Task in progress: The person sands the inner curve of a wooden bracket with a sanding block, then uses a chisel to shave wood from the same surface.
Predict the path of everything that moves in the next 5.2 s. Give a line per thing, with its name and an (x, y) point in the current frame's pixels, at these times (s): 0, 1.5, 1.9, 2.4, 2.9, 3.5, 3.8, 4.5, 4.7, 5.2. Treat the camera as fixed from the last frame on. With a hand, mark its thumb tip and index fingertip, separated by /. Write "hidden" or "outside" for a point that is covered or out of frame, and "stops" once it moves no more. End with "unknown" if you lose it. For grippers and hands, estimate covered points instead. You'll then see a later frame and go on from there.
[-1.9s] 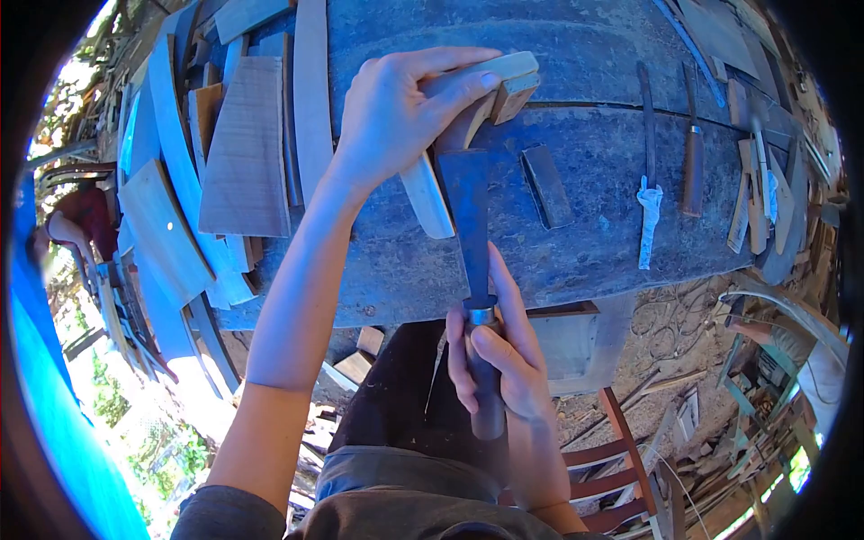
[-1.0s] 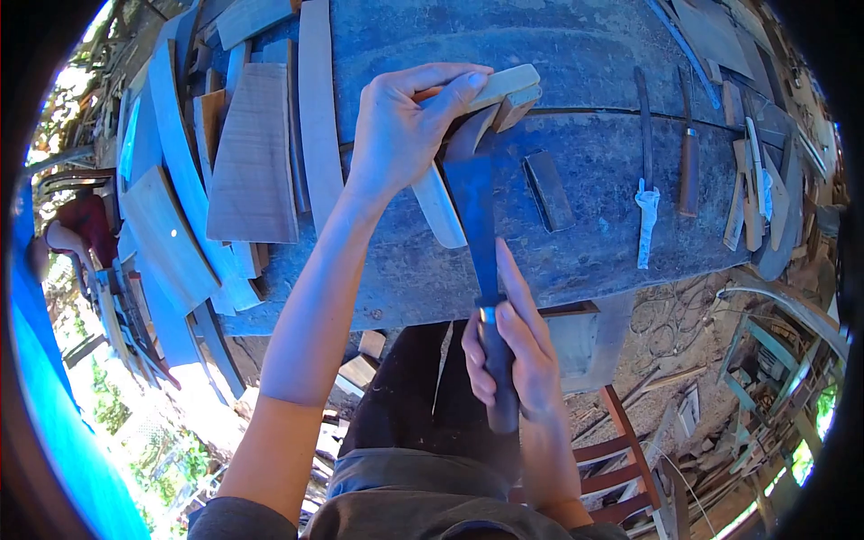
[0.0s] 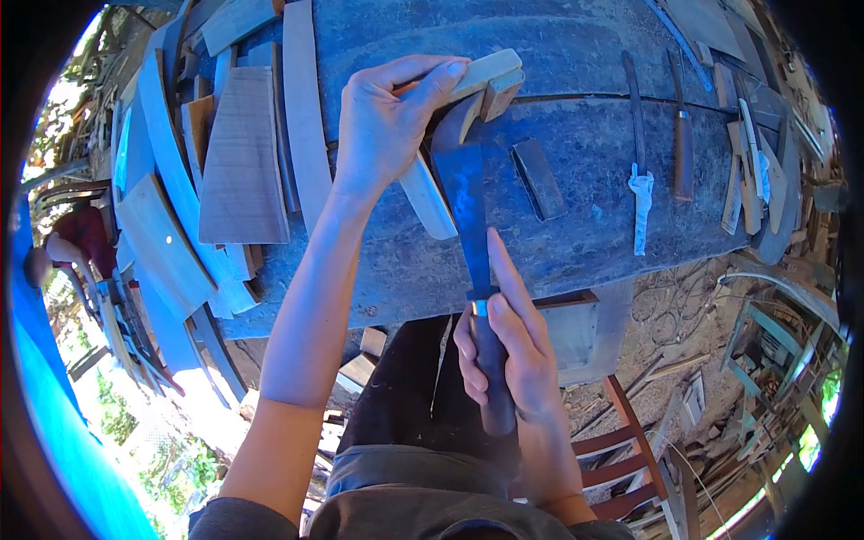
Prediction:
wooden bracket with curved brace: (450, 124) (452, 122) (455, 122) (458, 122) (456, 127) (461, 129) stops
wide chisel with dark handle: (479, 290) (484, 279) (484, 284) (481, 283) (485, 261) (482, 283) (485, 274) (493, 280) (491, 282) (493, 275)
right hand: (497, 295)/(489, 238) (499, 287)/(494, 232) (499, 286)/(495, 228) (499, 287)/(496, 231) (499, 265)/(501, 209) (501, 288)/(498, 231) (502, 279)/(498, 220) (514, 278)/(508, 222) (510, 283)/(507, 223) (515, 274)/(510, 218)

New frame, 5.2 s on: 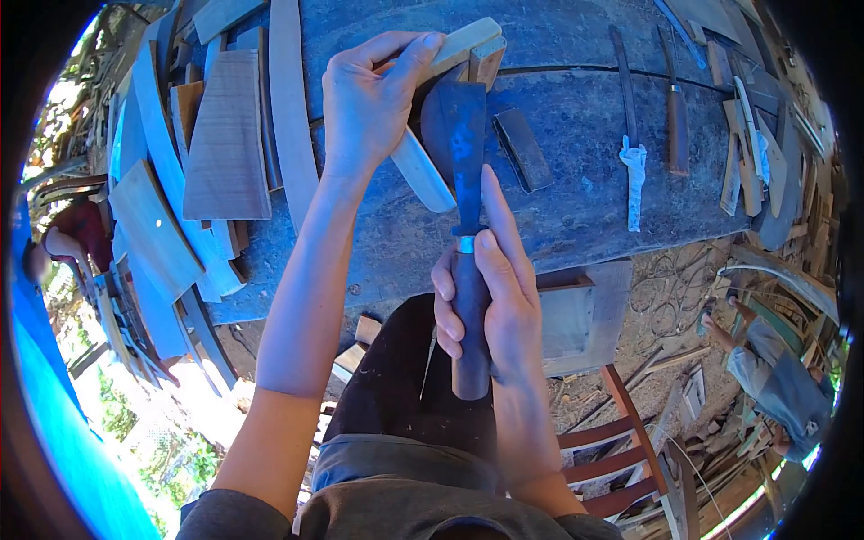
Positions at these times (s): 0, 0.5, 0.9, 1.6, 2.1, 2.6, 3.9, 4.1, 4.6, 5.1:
wooden bracket with curved brace: (437, 89) (439, 96) (442, 96) (449, 96) (448, 96) (444, 106) stops
wide chisel with dark handle: (468, 239) (480, 242) (474, 243) (488, 232) (478, 241) (479, 291) (468, 320) (464, 306) (462, 296) (471, 323)
left hand: (438, 45)/(437, 39) (439, 48)/(439, 45) (449, 50)/(448, 46) (446, 51)/(448, 43) (456, 50)/(457, 46) (449, 49)/(444, 25) (441, 64)/(448, 48) (440, 63)/(448, 48) (442, 65)/(452, 50) (437, 66)/(445, 50)
right hand: (490, 235)/(487, 181) (500, 234)/(493, 182) (501, 237)/(497, 184) (503, 224)/(503, 171) (496, 237)/(498, 182) (493, 305)/(482, 246) (481, 334)/(478, 275) (475, 319)/(476, 261) (476, 317)/(477, 260) (482, 336)/(481, 277)

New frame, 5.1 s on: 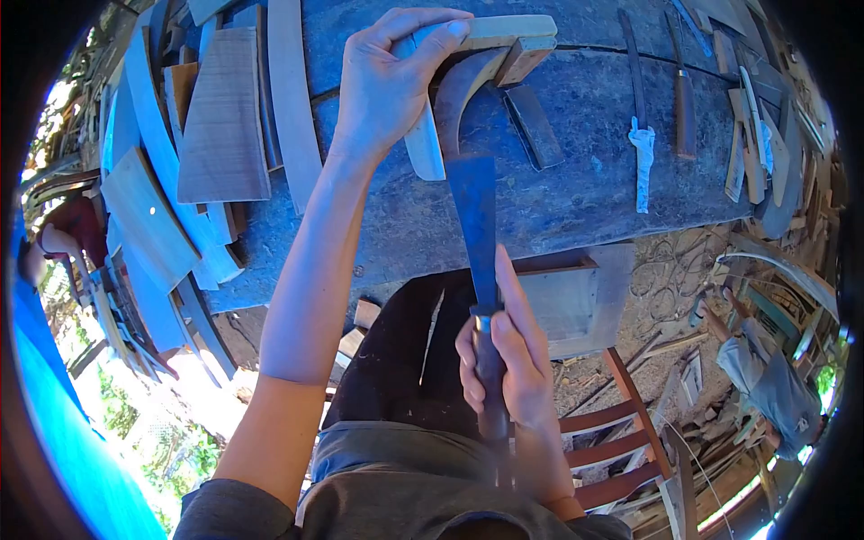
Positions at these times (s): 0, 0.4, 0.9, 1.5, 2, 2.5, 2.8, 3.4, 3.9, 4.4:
wide chisel with dark handle: (486, 302) (483, 279) (504, 310) (487, 276) (479, 280) (480, 261) (472, 241) (471, 230) (483, 248) (489, 252)
right hand: (500, 316)/(495, 255) (498, 292)/(495, 232) (523, 321)/(512, 261) (498, 290)/(493, 229) (488, 287)/(488, 223) (493, 265)/(495, 207) (486, 243)/(487, 186) (487, 233)/(488, 178) (501, 251)/(500, 192) (505, 257)/(504, 196)

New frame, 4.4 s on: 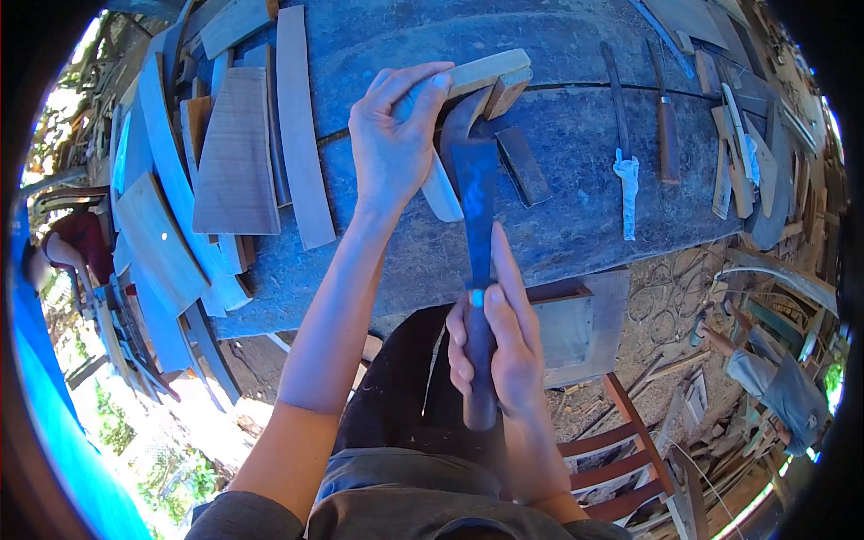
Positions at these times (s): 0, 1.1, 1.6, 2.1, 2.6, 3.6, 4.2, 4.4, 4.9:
wooden bracket with curved brace: (458, 113) (463, 126) (463, 123) (465, 124) (464, 120) (469, 118) (477, 116) (476, 129) (463, 123)
wide chisel with dark handle: (479, 285) (489, 298) (472, 273) (478, 295) (473, 265) (482, 268) (492, 258) (497, 316) (539, 320)
left hand: (443, 83)/(449, 68) (460, 89)/(469, 77) (458, 89)/(467, 78) (459, 89)/(469, 76) (457, 88)/(466, 77) (457, 89)/(462, 75) (463, 86)/(468, 79) (472, 88)/(481, 83) (424, 166)/(388, 67)
right hand: (493, 289)/(493, 233) (500, 306)/(498, 249) (482, 281)/(480, 222) (488, 304)/(487, 247) (486, 267)/(489, 215) (500, 268)/(504, 214) (508, 260)/(507, 210) (512, 323)/(506, 269) (524, 349)/(551, 271)

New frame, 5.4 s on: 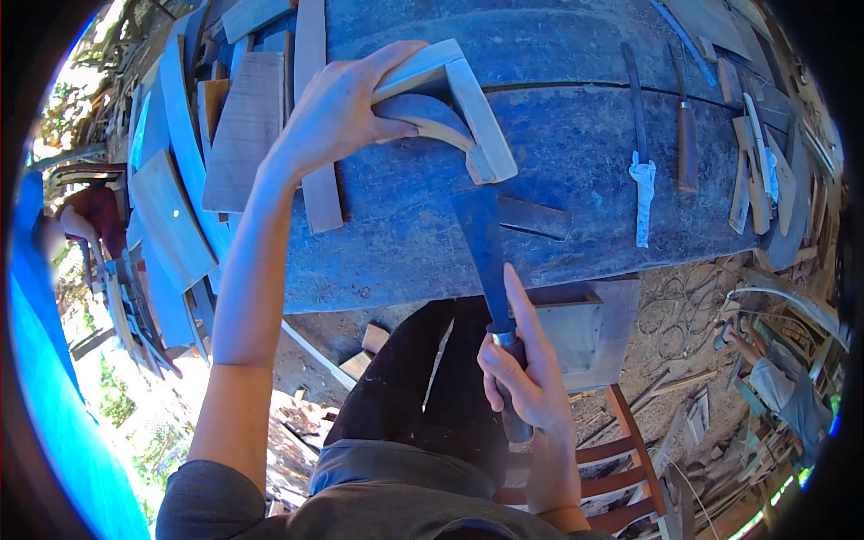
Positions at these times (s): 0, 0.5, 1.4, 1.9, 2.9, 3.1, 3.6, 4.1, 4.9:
wooden bracket with curved brace: (445, 111) (438, 98) (450, 125) (454, 124) (464, 131) (464, 131) (482, 140) (488, 147) (489, 144)
wide chisel with dark handle: (499, 319) (476, 307) (436, 285) (432, 278) (466, 264) (459, 267) (471, 263) (485, 271) (482, 262)
left hand: (414, 132)/(426, 48) (411, 114)/(435, 40) (419, 133)/(449, 65) (420, 132)/(455, 66) (433, 195)/(411, 85) (487, 109)/(498, 62) (480, 109)/(487, 91) stops
right hand: (485, 346)/(508, 271) (456, 346)/(483, 267) (416, 309)/(455, 246) (415, 295)/(456, 234) (464, 277)/(492, 223) (458, 278)/(488, 225) (470, 276)/(501, 223) (501, 273)/(520, 233) (489, 272)/(508, 220)

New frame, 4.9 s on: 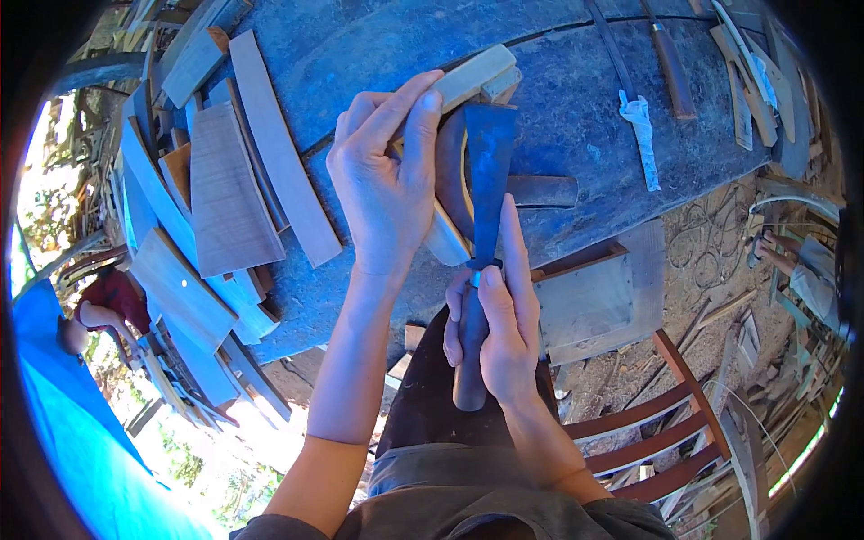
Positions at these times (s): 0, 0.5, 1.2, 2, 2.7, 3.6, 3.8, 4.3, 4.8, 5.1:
wooden bracket with curved brace: (452, 135) (434, 139) (430, 110) (426, 88) (319, 34) (330, 32) (325, 29) (322, 27) (327, 24) (332, 24)
wide chisel with dark handle: (483, 261) (495, 298) (466, 297) (470, 255) (356, 140) (396, 197) (364, 150) (392, 182) (373, 142) (385, 148)
left hand: (435, 101)/(433, 79) (433, 64)/(451, 33) (398, 138)/(354, 89) (411, 105)/(377, 52) (283, 11)/(306, 6) stops
right hand: (492, 271)/(501, 206) (500, 315)/(507, 250) (469, 315)/(477, 244) (472, 260)/(475, 188) (349, 135)/(353, 83) (390, 186)/(385, 125) (356, 145)/(355, 88) (390, 183)/(386, 123) (374, 140)/(381, 90) (384, 145)/(387, 95)

